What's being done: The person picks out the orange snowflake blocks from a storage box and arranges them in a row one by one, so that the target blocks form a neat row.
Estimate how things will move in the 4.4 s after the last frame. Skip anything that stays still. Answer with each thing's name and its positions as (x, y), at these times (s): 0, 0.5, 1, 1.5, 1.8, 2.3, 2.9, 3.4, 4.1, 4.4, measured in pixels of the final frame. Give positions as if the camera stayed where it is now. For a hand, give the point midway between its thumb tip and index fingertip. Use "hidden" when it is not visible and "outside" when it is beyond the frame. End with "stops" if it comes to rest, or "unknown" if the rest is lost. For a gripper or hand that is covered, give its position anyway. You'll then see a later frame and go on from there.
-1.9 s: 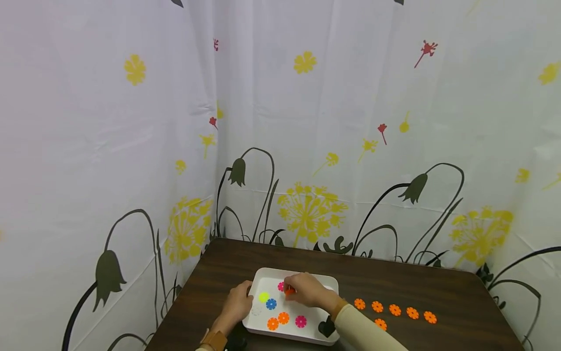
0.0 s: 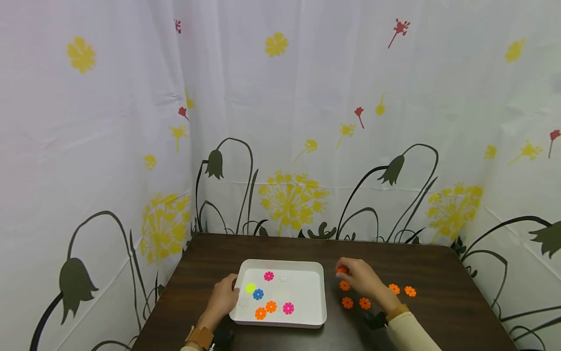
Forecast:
orange snowflake block: (342, 270) (360, 276) (375, 283) (382, 291) (381, 296) (382, 299) (383, 304) stops
right hand: (325, 272) (342, 276) (357, 283) (364, 291) (362, 297) (364, 299) (364, 297) (359, 280) (326, 269) (312, 267)

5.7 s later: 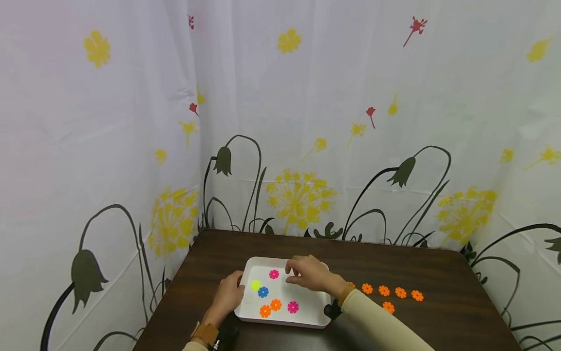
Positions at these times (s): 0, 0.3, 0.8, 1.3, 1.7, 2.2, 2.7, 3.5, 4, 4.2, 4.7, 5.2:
orange snowflake block: (276, 305) (276, 305) (276, 305) (276, 305) (275, 304) (275, 302) (276, 301) (277, 298) (284, 288) (289, 285) (305, 278) (322, 274)
right hand: (277, 276) (269, 283) (264, 292) (260, 303) (261, 303) (262, 303) (263, 303) (264, 302) (270, 293) (274, 290) (290, 281) (306, 277)

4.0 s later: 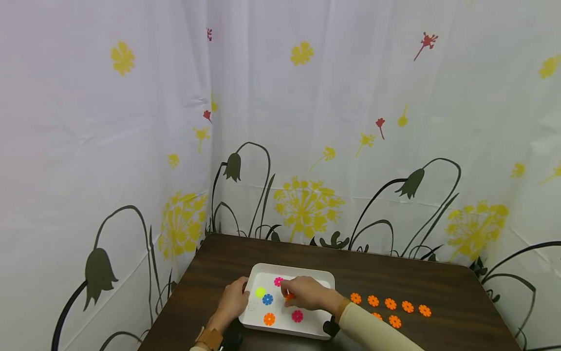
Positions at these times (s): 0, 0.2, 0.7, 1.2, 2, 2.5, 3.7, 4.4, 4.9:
orange snowflake block: (288, 295) (294, 292) (311, 286) (328, 283) (365, 285) (384, 295) (412, 315) (413, 320) (413, 323)
right hand: (275, 300) (279, 296) (295, 288) (311, 285) (345, 284) (365, 292) (392, 314) (392, 314) (394, 306)

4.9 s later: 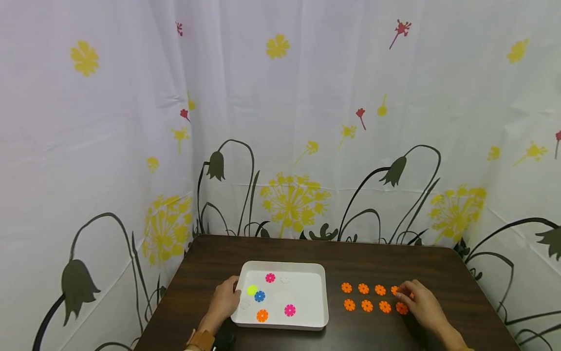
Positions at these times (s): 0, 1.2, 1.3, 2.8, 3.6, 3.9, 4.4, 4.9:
right hand: (383, 293) (349, 282) (345, 281) (299, 277) (282, 279) (273, 283) (257, 289) (250, 300)

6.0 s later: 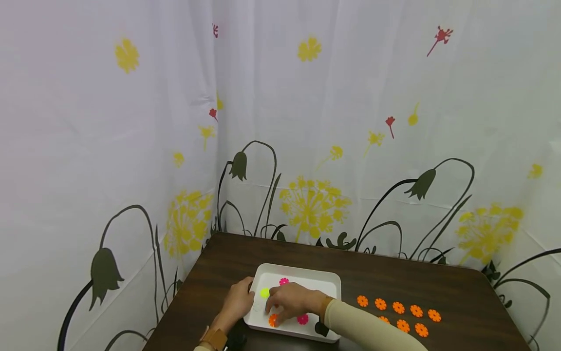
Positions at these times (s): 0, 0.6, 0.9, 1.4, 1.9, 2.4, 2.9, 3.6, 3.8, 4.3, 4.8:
orange snowflake block: (273, 320) (274, 319) (277, 317) (277, 309) (290, 295) (314, 288) (331, 283) (359, 284) (371, 288) (386, 293) (405, 294)
right hand: (261, 316) (263, 320) (266, 319) (265, 312) (276, 297) (299, 289) (315, 285) (342, 284) (351, 289) (367, 292) (384, 294)

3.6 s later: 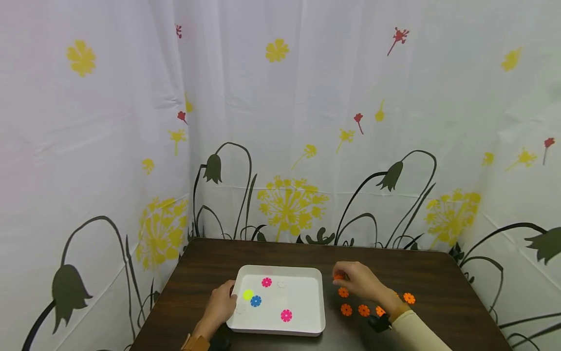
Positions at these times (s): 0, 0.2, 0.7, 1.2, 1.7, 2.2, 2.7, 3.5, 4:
orange snowflake block: (338, 277) (350, 280) (364, 282) (381, 282) (397, 288) (411, 297) (415, 306) (415, 311) (414, 312)
right hand: (322, 279) (332, 282) (347, 284) (363, 284) (378, 286) (391, 294) (396, 302) (396, 307) (396, 307)

